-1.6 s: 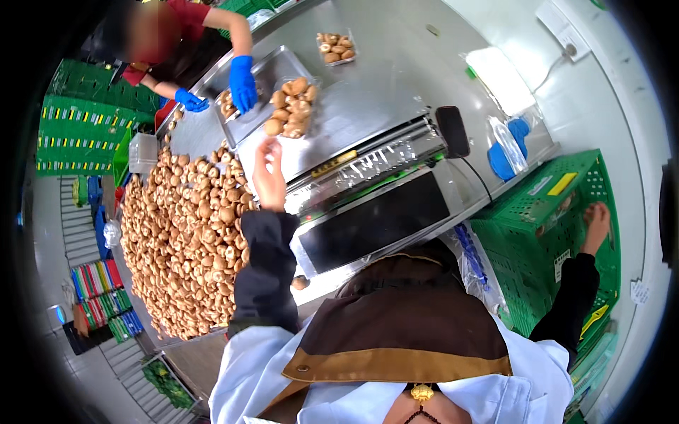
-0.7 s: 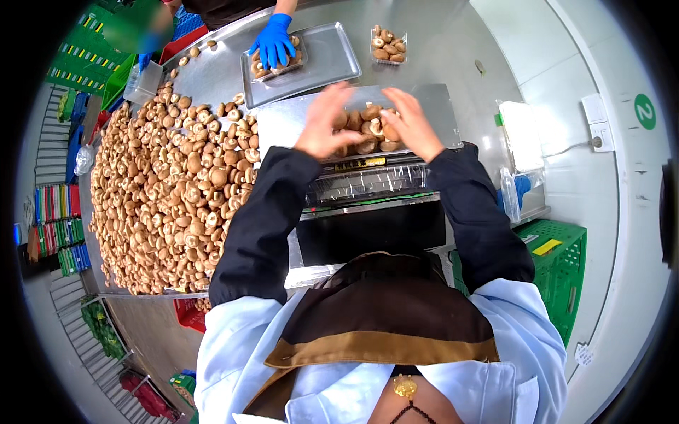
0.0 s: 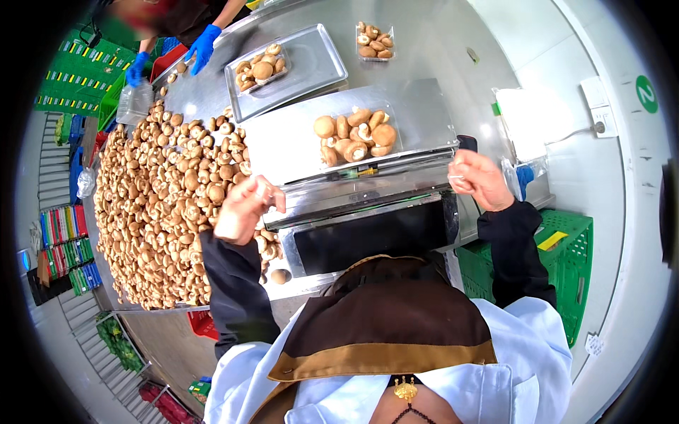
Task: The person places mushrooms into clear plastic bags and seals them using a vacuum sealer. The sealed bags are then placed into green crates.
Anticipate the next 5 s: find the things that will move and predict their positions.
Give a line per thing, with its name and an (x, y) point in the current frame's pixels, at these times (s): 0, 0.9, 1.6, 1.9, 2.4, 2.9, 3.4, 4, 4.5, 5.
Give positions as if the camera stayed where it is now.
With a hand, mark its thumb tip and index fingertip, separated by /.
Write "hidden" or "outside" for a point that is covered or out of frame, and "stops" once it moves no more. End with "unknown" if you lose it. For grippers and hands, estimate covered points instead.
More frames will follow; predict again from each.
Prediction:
clear tray of mushrooms: (355, 136) (368, 181) (371, 235) (394, 256) (416, 315) (452, 326) (534, 267) (550, 271) stops
clear tray of mushrooms: (260, 69) (260, 69) (260, 69) (260, 69) (260, 69) (260, 69) (260, 69) (260, 69) (358, 120) (353, 137)
left hand: (263, 186)/(267, 196) (315, 148)/(330, 176) (328, 235)/(321, 230) (335, 227)/(330, 221) (432, 287)/(441, 268) (490, 334)/(496, 325) (489, 276)/(492, 274) (372, 146)/(365, 132) (352, 127)/(342, 111) (262, 175)/(261, 176)
right hand: (460, 165)/(462, 174) (391, 134)/(390, 160) (413, 221)/(415, 218) (452, 257)/(456, 258) (430, 316)/(434, 314) (484, 347)/(497, 317) (550, 277)/(546, 274) (580, 263)/(582, 256) (383, 132)/(387, 103) (453, 150)/(457, 138)

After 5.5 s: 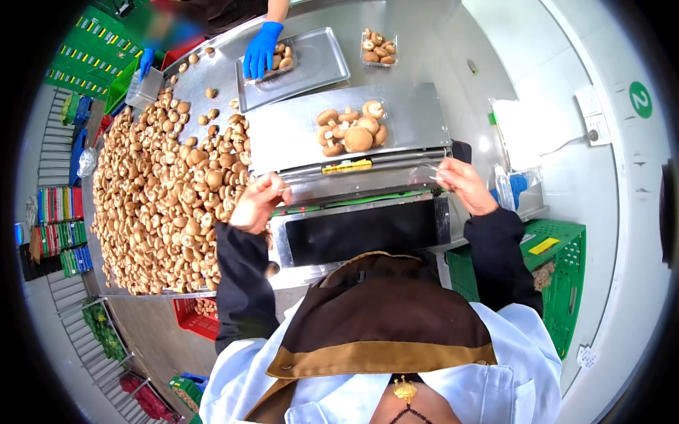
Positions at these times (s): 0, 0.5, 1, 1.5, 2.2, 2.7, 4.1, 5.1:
clear tray of mushrooms: (351, 129) (351, 129) (366, 175) (368, 234) (391, 252) (425, 349) hidden hidden
clear tray of mushrooms: (271, 60) (271, 60) (271, 60) (271, 60) (271, 60) (271, 60) (271, 60) (331, 114)
left hand: (278, 179)/(279, 188) (314, 105)/(313, 108) (323, 135)/(345, 153) (330, 214)/(322, 220) (360, 213)/(371, 196) (449, 344)/(476, 328) (245, 107)/(247, 101) (300, 128)/(302, 116)
right hand: (441, 171)/(443, 178) (380, 96)/(383, 100) (394, 129)/(389, 154) (407, 213)/(408, 221) (428, 248)/(430, 249) (406, 321)/(400, 308) (533, 218)/(536, 207) (378, 127)/(373, 108)

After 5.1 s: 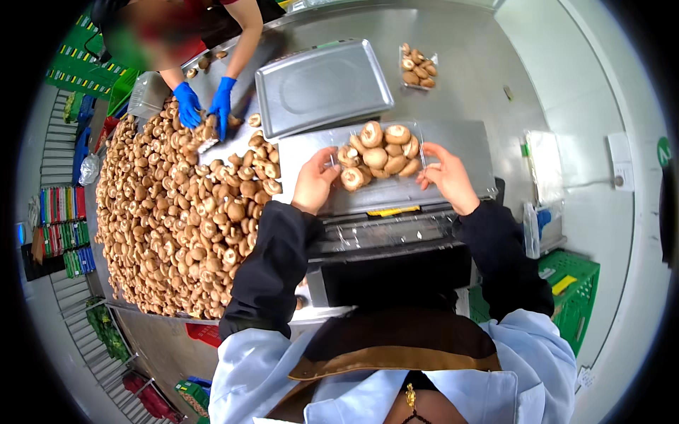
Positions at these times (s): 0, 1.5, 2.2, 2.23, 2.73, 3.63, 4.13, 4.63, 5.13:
clear tray of mushrooms: (378, 155) (392, 177) (404, 276) (404, 275) (406, 278) (433, 377) (527, 351) (532, 324) hidden
left hand: (338, 165)/(339, 150) (360, 146)/(356, 152) (376, 258)/(369, 267) (375, 257)/(366, 264) (348, 263)/(342, 263) (476, 375)/(497, 362) (505, 350)/(507, 347) (496, 314)/(496, 313) (295, 150)/(299, 142)
right hand: (427, 172)/(421, 148) (416, 143)/(418, 148) (433, 256)/(431, 267) (433, 255)/(431, 264) (466, 274)/(471, 273) (446, 361)/(443, 359) (551, 358)/(552, 344) (543, 336)/(549, 333) (577, 271)/(577, 263)

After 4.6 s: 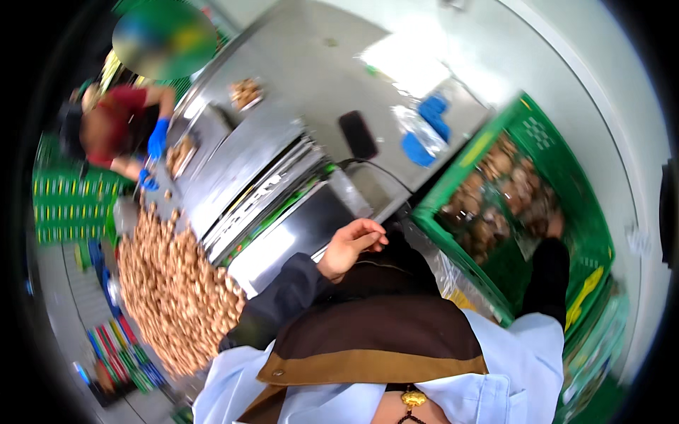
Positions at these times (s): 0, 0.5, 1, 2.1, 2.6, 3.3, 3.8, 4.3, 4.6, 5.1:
clear tray of mushrooms: (180, 155) (180, 155) (183, 166) (224, 184) (224, 184) (229, 188) (287, 248) (291, 253) (322, 256) (362, 312)
left hand: (378, 233)/(383, 231) (183, 213)/(187, 207) (180, 182)/(180, 176) (230, 242)/(230, 247) (156, 239)/(163, 245) (211, 186)/(226, 196) (265, 242)/(277, 256) (264, 259)/(256, 259) (282, 251)/(276, 240) (331, 290)/(341, 270)
right hand: (560, 216)/(566, 208) (449, 115)/(443, 109) (203, 148)/(204, 141) (301, 167)/(314, 162) (241, 128)/(249, 135) (237, 154)/(250, 158) (298, 210)/(312, 218) (345, 212)/(347, 208) (382, 228)/(384, 224) (366, 299)/(365, 300)

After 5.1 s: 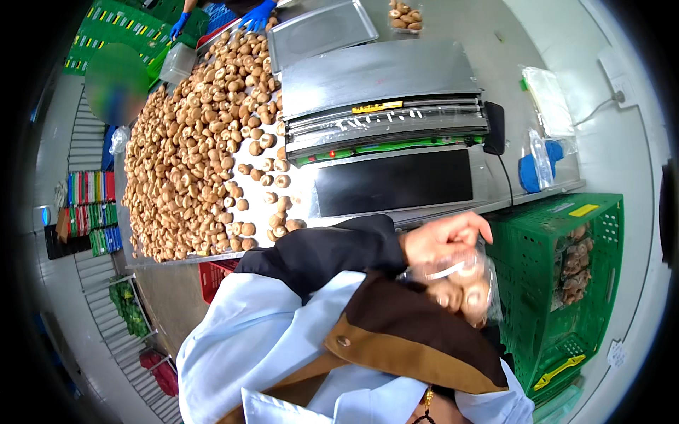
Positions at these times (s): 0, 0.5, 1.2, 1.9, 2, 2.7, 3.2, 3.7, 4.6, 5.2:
clear tray of mushrooms: (458, 286) (534, 305) (564, 306) hidden hidden hidden hidden hidden hidden hidden
clear tray of mushrooms: (405, 17) (405, 17) (405, 17) (405, 17) (405, 17) (401, 30) (406, 37) (367, 75) (383, 76) (380, 77)
left hand: (470, 252)/(484, 238) (509, 304)/(518, 304) (527, 239)/(532, 239) (330, 65)/(335, 62) (335, 52)/(340, 48) (396, 4)/(390, 11) (369, 11)/(367, 13) (343, 68)/(340, 71) (374, 66)/(370, 56) (306, 98)/(302, 100)
right hand: (440, 274)/(434, 273) (534, 309)/(540, 275) (566, 306)/(568, 305) (536, 121)/(534, 105) (492, 72)/(489, 59) (421, 35)/(416, 34) (436, 30)/(428, 28) (374, 78)/(373, 59) (380, 91)/(382, 55) (453, 77)/(459, 62)

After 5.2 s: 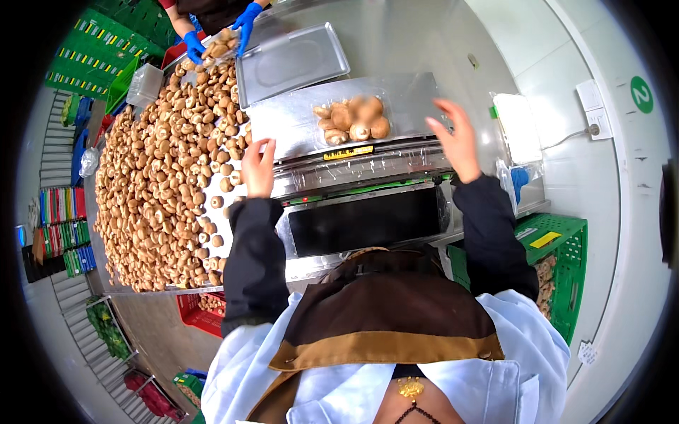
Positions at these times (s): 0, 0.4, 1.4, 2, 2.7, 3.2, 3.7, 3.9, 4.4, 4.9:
clear tray of mushrooms: (351, 120) (351, 120) (341, 132) (367, 220) (367, 233) (381, 291) (509, 349) (574, 393) (565, 359) (555, 338)
left hand: (277, 144)/(273, 143) (308, 173)/(301, 179) (304, 107)/(310, 116) (336, 196)/(338, 201) (327, 205)/(323, 192) (383, 258)/(385, 230) (504, 333)/(510, 326) (543, 319)/(548, 321) (520, 325)/(531, 322) (542, 329)/(554, 323)
right hand: (427, 126)/(434, 109) (416, 155)/(423, 161) (354, 102)/(359, 112) (386, 191)/(389, 201) (410, 235)/(415, 231) (389, 287)/(383, 274) (519, 364)/(534, 342) (550, 370)/(558, 366) (539, 343)/(550, 343) (543, 335)/(550, 335)

